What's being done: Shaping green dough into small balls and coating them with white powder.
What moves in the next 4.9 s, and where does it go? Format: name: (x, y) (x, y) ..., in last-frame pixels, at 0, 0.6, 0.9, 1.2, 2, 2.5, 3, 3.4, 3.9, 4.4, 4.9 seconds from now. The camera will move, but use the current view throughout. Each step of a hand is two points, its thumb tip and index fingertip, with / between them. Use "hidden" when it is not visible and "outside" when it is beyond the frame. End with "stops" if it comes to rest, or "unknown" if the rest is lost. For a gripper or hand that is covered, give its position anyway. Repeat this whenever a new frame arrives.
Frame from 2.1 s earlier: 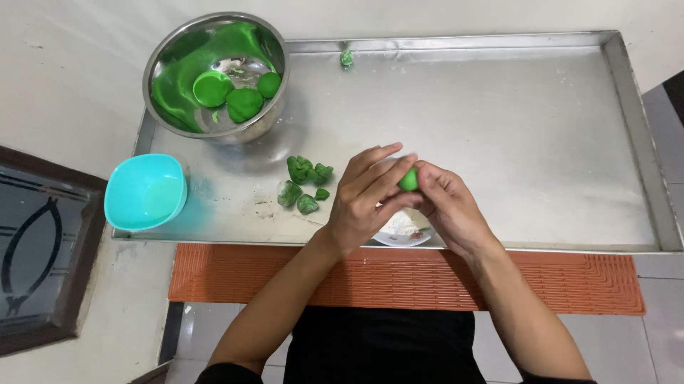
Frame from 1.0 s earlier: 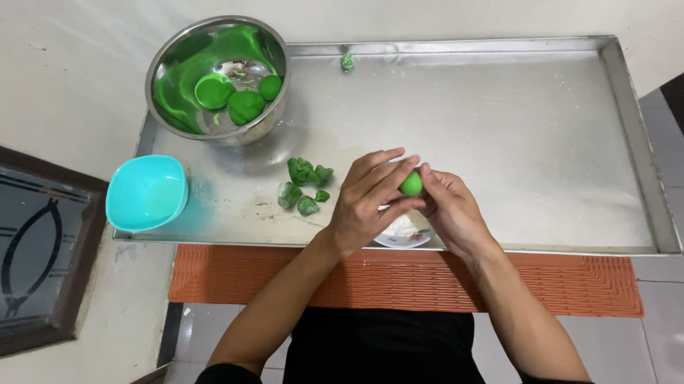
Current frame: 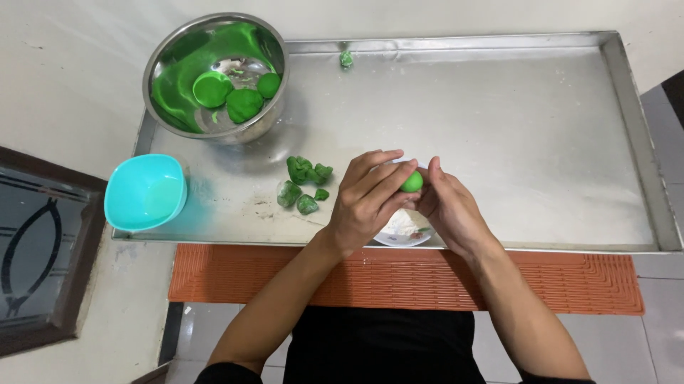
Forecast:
right hand: (435, 159)/(396, 182) (429, 165)/(401, 186) (427, 164)/(400, 187) (429, 162)/(402, 184) (434, 159)/(391, 176) (423, 164)/(394, 177) (428, 164)/(397, 182) (423, 165)/(399, 191) (426, 164)/(402, 190) (428, 162)/(406, 189) (421, 159)/(396, 187)

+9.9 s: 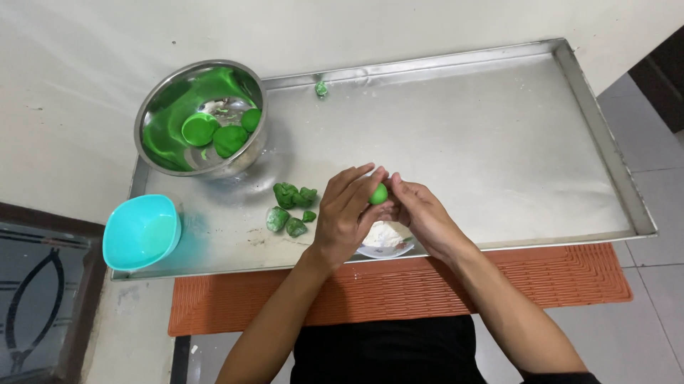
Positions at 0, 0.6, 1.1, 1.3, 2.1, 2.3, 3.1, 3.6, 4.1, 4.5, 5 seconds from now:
small green dough ball: (377, 193) (381, 193) (380, 192) (381, 194) (381, 194) (381, 192) (350, 172) (362, 183) (362, 185) (367, 192) (370, 196)
left hand: (394, 202)/(385, 169) (395, 204)/(387, 170) (398, 207)/(383, 164) (394, 205)/(386, 172) (398, 208)/(385, 170) (391, 201)/(384, 170) (363, 182)/(346, 150) (373, 193)/(366, 162) (373, 194)/(372, 167) (376, 204)/(369, 177) (379, 207)/(378, 182)
right hand: (394, 174)/(369, 200) (396, 175)/(374, 199) (388, 174)/(368, 198) (397, 172)/(373, 200) (385, 177)/(365, 196) (392, 180)/(371, 193) (393, 184)/(392, 169) (388, 236)/(389, 214) (394, 208)/(388, 203) (391, 194)/(387, 184) (389, 194)/(386, 182)

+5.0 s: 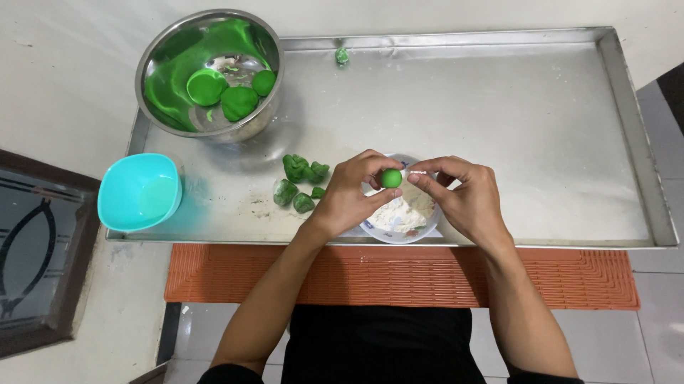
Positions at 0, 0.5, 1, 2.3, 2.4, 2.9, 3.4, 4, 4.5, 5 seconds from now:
left hand: (399, 191)/(402, 164) (399, 194)/(398, 168) (399, 198)/(399, 165) (402, 198)/(403, 170) (404, 200)/(405, 170) (402, 199)/(400, 173) (384, 186)/(385, 162) (385, 189)/(387, 164) (399, 200)/(404, 175) (401, 203)/(401, 174)
right hand: (413, 178)/(411, 165) (410, 178)/(408, 166) (411, 179)/(410, 166) (406, 186)/(407, 176) (407, 185)/(406, 176) (408, 183)/(403, 176) (421, 188)/(419, 178) (414, 199)/(410, 195) (411, 182)/(409, 175) (407, 188)/(410, 181)

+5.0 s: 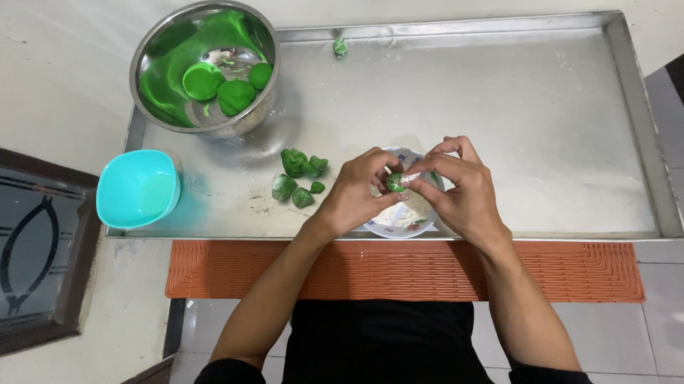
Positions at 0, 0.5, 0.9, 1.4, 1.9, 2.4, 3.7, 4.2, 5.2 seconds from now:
small green dough ball: (395, 182) (396, 184) (399, 185) (388, 172) (381, 163) (382, 168) (398, 181) (382, 161) (395, 179)
left hand: (401, 197)/(401, 167) (403, 199)/(404, 173) (402, 199)/(404, 174) (390, 184)/(396, 162) (386, 177)/(386, 152) (386, 181)/(390, 156) (403, 198)/(403, 164) (385, 176)/(387, 150) (396, 195)/(398, 160)
right hand: (408, 181)/(410, 175) (407, 179)/(407, 174) (407, 178)/(403, 177) (420, 172)/(412, 165) (401, 212)/(395, 199) (416, 188)/(409, 183) (413, 173)/(408, 171) (410, 187)/(405, 179) (413, 176)/(413, 171)

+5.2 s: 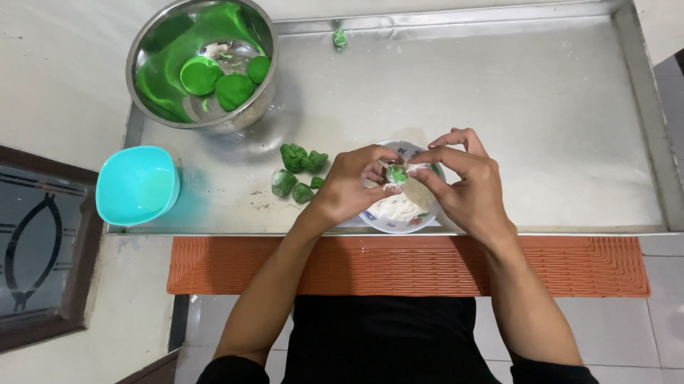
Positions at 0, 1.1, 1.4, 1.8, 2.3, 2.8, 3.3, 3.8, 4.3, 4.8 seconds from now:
small green dough ball: (395, 174) (397, 174) (390, 159) (386, 156) (393, 169) (396, 177) (395, 164) (398, 166) (407, 164) (390, 158)
left hand: (397, 190)/(398, 155) (399, 187)/(402, 153) (392, 170)/(398, 144) (385, 159)/(396, 138) (394, 184)/(399, 149) (403, 191)/(405, 148) (394, 171)/(409, 145) (388, 158)/(404, 146) (403, 181)/(403, 141) (394, 170)/(397, 143)
right hand: (414, 171)/(414, 165) (411, 172)/(404, 170) (419, 177)/(417, 171) (394, 211)/(387, 200) (415, 168)/(412, 163) (409, 172)/(414, 167) (414, 168)/(419, 165) (400, 179)/(400, 157) (409, 167)/(397, 161) (406, 172)/(405, 160)

